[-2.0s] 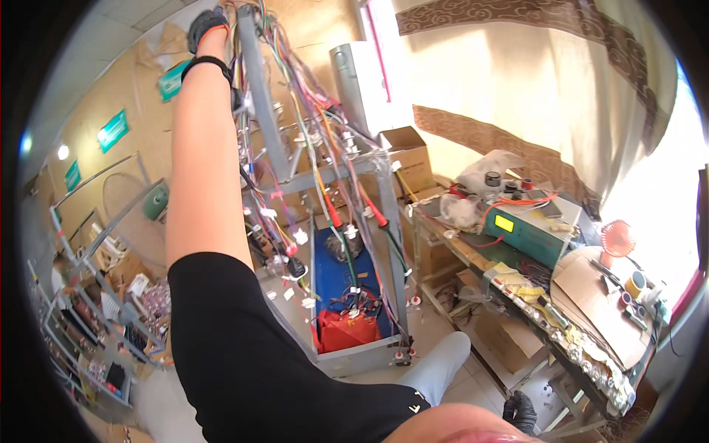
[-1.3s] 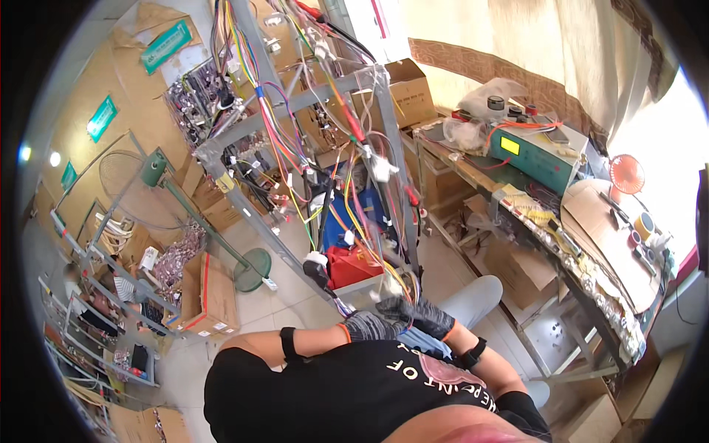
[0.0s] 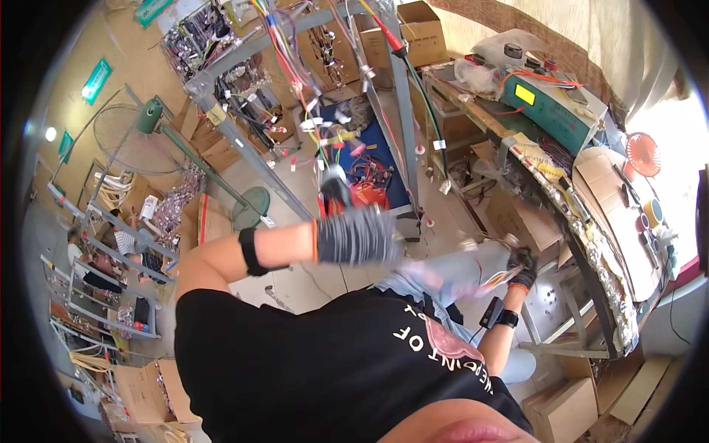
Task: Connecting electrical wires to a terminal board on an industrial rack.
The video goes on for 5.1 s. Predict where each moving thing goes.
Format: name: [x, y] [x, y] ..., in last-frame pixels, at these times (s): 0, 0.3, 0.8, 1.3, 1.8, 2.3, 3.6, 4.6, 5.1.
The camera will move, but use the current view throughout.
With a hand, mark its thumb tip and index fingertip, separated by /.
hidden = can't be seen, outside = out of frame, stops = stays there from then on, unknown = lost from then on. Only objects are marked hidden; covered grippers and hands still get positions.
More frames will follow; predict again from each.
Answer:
multicolored wire harness: [338, 188] [348, 185] [374, 181] [346, 186] [345, 187] [361, 205] [477, 299] [423, 249] [432, 223]
left hand: [382, 243]/[385, 237] [376, 231]/[387, 222] [314, 110]/[318, 104] [299, 106]/[300, 98] [288, 113]/[291, 107] [270, 110]/[261, 95] [458, 239]/[473, 228] [424, 223]/[441, 214] [419, 221]/[432, 214]
right hand: [537, 260]/[531, 254] [560, 335]/[560, 323] [561, 393]/[570, 387] [563, 363]/[565, 355] [562, 362]/[566, 357] [560, 367]/[563, 362] outside [497, 205]/[491, 201] [509, 174]/[502, 171]

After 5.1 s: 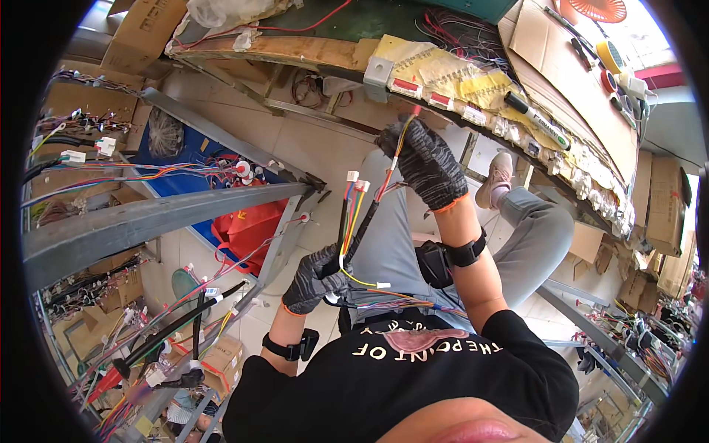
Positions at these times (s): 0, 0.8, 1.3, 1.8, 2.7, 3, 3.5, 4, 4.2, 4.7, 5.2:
multicolored wire harness: [371, 293] [363, 267] [370, 266] [387, 266] [395, 262] [394, 258] [389, 259] [393, 257] [391, 255] [393, 247] [404, 259]
left hand: [347, 276]/[349, 245] [340, 242]/[327, 211] [348, 239]/[347, 213] [373, 236]/[377, 218] [387, 221]/[387, 212] [385, 221]/[386, 212] [385, 221]/[385, 210] [385, 220]/[387, 210] [384, 219]/[386, 207] [388, 212]/[389, 201] [396, 213]/[400, 207]
right hand: [416, 126]/[397, 118] [396, 108]/[391, 107] [401, 110]/[396, 109] [430, 185]/[438, 175] [428, 126]/[422, 125] [431, 120]/[421, 120] [447, 127]/[442, 126] [435, 134]/[428, 122] [446, 132]/[439, 124] [461, 139]/[456, 127] [469, 134]/[464, 128]

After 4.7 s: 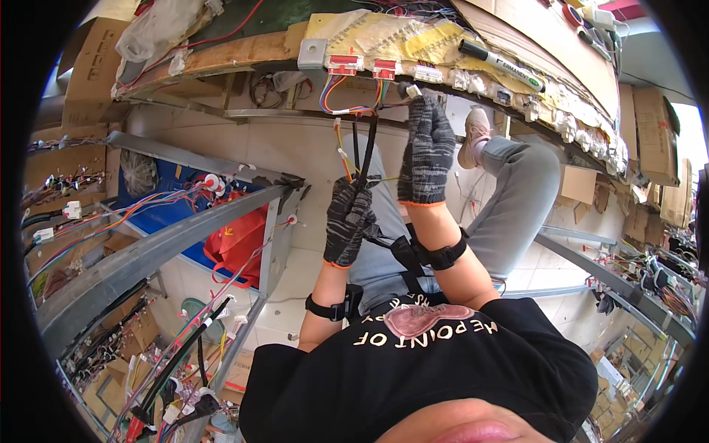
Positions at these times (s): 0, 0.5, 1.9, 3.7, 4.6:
multicolored wire harness: [374, 233] [388, 243] [420, 214] [470, 240] [467, 204]
left hand: [363, 197]/[363, 184] [372, 196]/[375, 188] [423, 184]/[427, 180] [452, 196]/[457, 211] [417, 203]/[428, 203]
right hand: [421, 102]/[414, 91] [429, 96]/[423, 90] [457, 98]/[446, 104] [502, 121]/[494, 126] [506, 147]/[494, 138]

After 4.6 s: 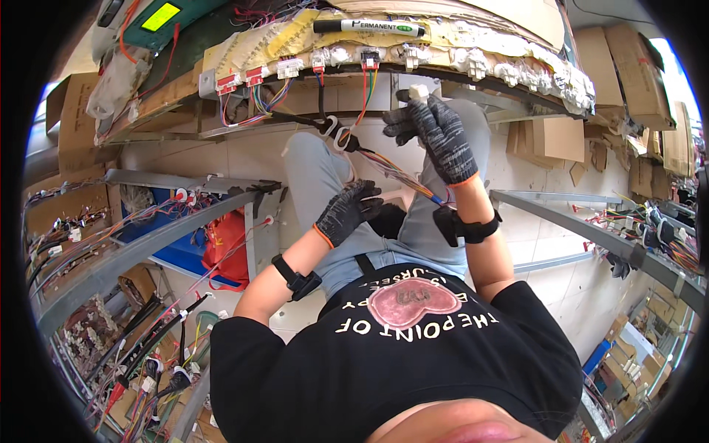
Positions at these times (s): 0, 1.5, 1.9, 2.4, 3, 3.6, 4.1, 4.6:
multicolored wire harness: [399, 177] [412, 203] [436, 168] [450, 178] [456, 163] [466, 165] [429, 131] [422, 131]
left hand: [358, 186]/[373, 183] [458, 194]/[452, 183] [433, 178]/[448, 160] [448, 135]/[450, 128] [464, 112]/[459, 106] [469, 113]/[471, 100] [509, 201]/[499, 173] [490, 175]/[482, 162]
right hand: [410, 107]/[402, 102] [373, 256]/[369, 244] [463, 181]/[470, 181] [490, 123]/[496, 107] [506, 96]/[510, 88] [546, 182]/[534, 159] [466, 199]/[464, 184] [504, 155]/[510, 139]

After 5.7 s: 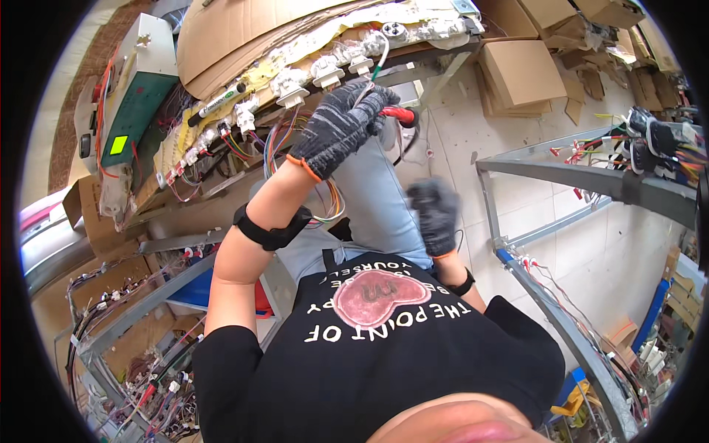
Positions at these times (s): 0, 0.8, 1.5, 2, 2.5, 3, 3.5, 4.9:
multicolored wire harness: [294, 150] [327, 145] [314, 152] [322, 155] [324, 154] [321, 157] [320, 160] [318, 150]
left hand: [383, 99]/[396, 96] [444, 201]/[439, 209] [446, 170]/[436, 172] [427, 151]/[436, 138] [412, 142]/[437, 135] [418, 148]/[436, 132] [423, 145]/[438, 131] [441, 171]/[427, 161]
right hand: [416, 183]/[415, 187] [504, 149]/[493, 144] [477, 116]/[447, 113] [498, 66]/[490, 63] [481, 50]/[469, 57] [484, 57]/[471, 57] [505, 103]/[467, 85] [462, 57]/[451, 58]

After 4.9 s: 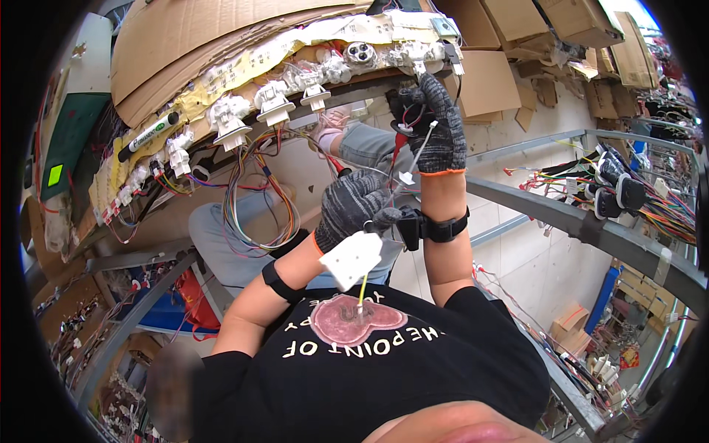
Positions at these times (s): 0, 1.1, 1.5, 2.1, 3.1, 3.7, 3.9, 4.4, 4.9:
multicolored wire harness: [264, 188] [258, 186] [257, 189] [256, 191] [259, 195] [249, 203] [251, 200] [240, 204] [243, 202]
left hand: [399, 214]/[384, 201] [398, 159]/[393, 139] [406, 167]/[408, 142] [392, 151]/[386, 143] [355, 152]/[364, 139] [347, 153]/[342, 125] [351, 158]/[350, 134] [375, 161]/[376, 149] [380, 161]/[385, 149]
right hand: [432, 84]/[419, 83] [409, 87]/[409, 80] [400, 94]/[403, 81] [403, 96]/[393, 82] [419, 89]/[414, 83] [350, 95]/[354, 104] [353, 96]/[351, 102] [365, 84]/[385, 50] [387, 55]/[393, 42]

